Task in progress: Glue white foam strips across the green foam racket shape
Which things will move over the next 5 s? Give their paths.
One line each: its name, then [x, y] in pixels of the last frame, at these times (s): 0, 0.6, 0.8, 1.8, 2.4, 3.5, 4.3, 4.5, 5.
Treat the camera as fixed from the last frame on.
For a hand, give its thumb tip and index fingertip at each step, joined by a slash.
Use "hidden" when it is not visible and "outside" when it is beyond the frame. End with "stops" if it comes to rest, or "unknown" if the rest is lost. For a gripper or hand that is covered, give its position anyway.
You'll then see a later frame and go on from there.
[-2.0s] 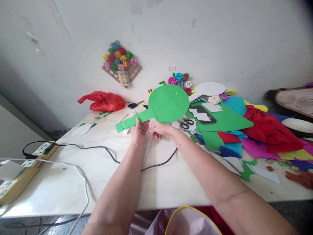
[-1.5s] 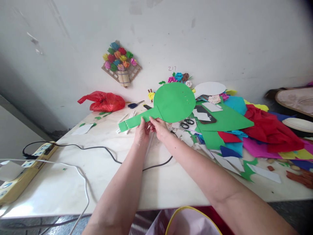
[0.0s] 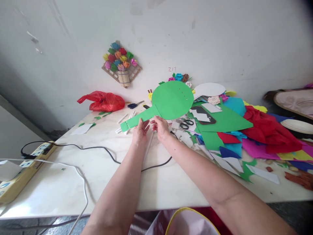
green foam racket shape: [164, 106] [165, 109] [165, 108] [163, 106] [162, 106] [148, 104] [154, 107] stops
white hot glue gun: hidden hidden hidden hidden hidden [159, 128] [164, 115] stops
left hand: [141, 119]/[144, 119] [148, 120]/[149, 119] [148, 121]/[147, 120] [146, 120]/[147, 119] [144, 120]/[145, 120] [136, 119]/[138, 119] [139, 119]/[141, 120] stops
right hand: [155, 115]/[155, 119] [155, 117]/[155, 121] [154, 117]/[154, 121] [151, 118]/[151, 122] [151, 119]/[150, 123] [162, 129]/[163, 125] [161, 121]/[163, 125] [160, 121]/[161, 124] [159, 122]/[160, 124]

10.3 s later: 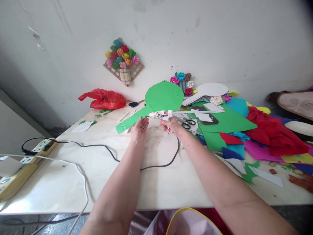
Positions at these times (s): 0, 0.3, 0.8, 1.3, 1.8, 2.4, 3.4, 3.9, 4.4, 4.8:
green foam racket shape: [156, 104] [156, 105] [154, 106] [154, 106] [156, 105] [160, 104] [147, 108] [126, 101] [141, 103] [143, 106]
white hot glue gun: [163, 116] [163, 116] [165, 115] [175, 109] [174, 110] [179, 108] [179, 107] [160, 114] [156, 112] [157, 115]
left hand: [141, 118]/[143, 118] [141, 118]/[142, 118] [140, 118]/[142, 119] [139, 118]/[141, 118] [141, 118]/[143, 119] [146, 118]/[149, 126] [144, 118]/[143, 119] [127, 109]/[130, 110] [144, 112]/[145, 111] [148, 115]/[147, 113]
right hand: [159, 120]/[161, 125] [159, 120]/[162, 124] [161, 119]/[163, 123] [169, 113]/[169, 114] [168, 114]/[169, 114] [172, 111]/[172, 115] [173, 111]/[170, 111] [158, 121]/[161, 117] [152, 123]/[151, 120] [164, 109]/[163, 104]

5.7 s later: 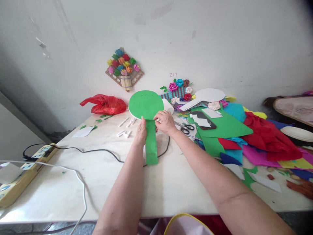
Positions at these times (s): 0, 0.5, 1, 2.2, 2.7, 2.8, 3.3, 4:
left hand: [145, 118]/[152, 121] [150, 121]/[150, 120] [153, 121]/[152, 119] [153, 129]/[155, 120] [154, 127]/[154, 120] [154, 127]/[154, 120] [152, 126]/[153, 119] [152, 125]/[154, 120]
right hand: [157, 121]/[154, 120] [157, 126]/[154, 125] [158, 117]/[159, 124] [156, 120]/[158, 124] [156, 119]/[158, 124] [157, 118]/[158, 124] [159, 119]/[158, 123] [157, 121]/[159, 126]

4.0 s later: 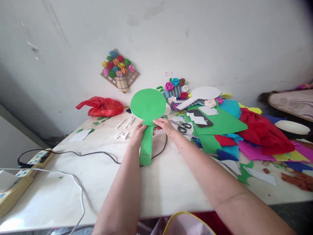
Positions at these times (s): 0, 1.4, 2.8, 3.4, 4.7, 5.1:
left hand: [148, 125]/[150, 120] [149, 123]/[150, 122] [148, 122]/[146, 127] [149, 123]/[148, 127] [148, 123]/[146, 128] [148, 123]/[145, 129]

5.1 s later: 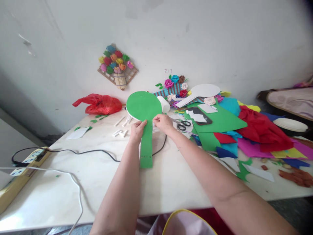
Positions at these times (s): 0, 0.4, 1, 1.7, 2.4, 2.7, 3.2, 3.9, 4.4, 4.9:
green foam racket shape: [145, 116] [145, 116] [145, 116] [143, 116] [142, 116] [142, 115] [149, 116] [156, 106] [147, 111] [134, 112]
left hand: [147, 121]/[144, 126] [149, 121]/[146, 126] [148, 121]/[145, 126] [145, 121]/[143, 125] [144, 120]/[143, 125] [144, 120]/[143, 124] [149, 122]/[148, 126] [151, 123]/[152, 122] [143, 118]/[144, 121] [130, 119]/[130, 122]
right hand: [154, 121]/[153, 121] [155, 121]/[154, 123] [157, 119]/[156, 121] [152, 122]/[153, 121] [150, 122]/[154, 122] [151, 127]/[155, 128] [159, 113]/[161, 119] [162, 109]/[162, 114] [148, 119]/[149, 124] [167, 114]/[167, 118]

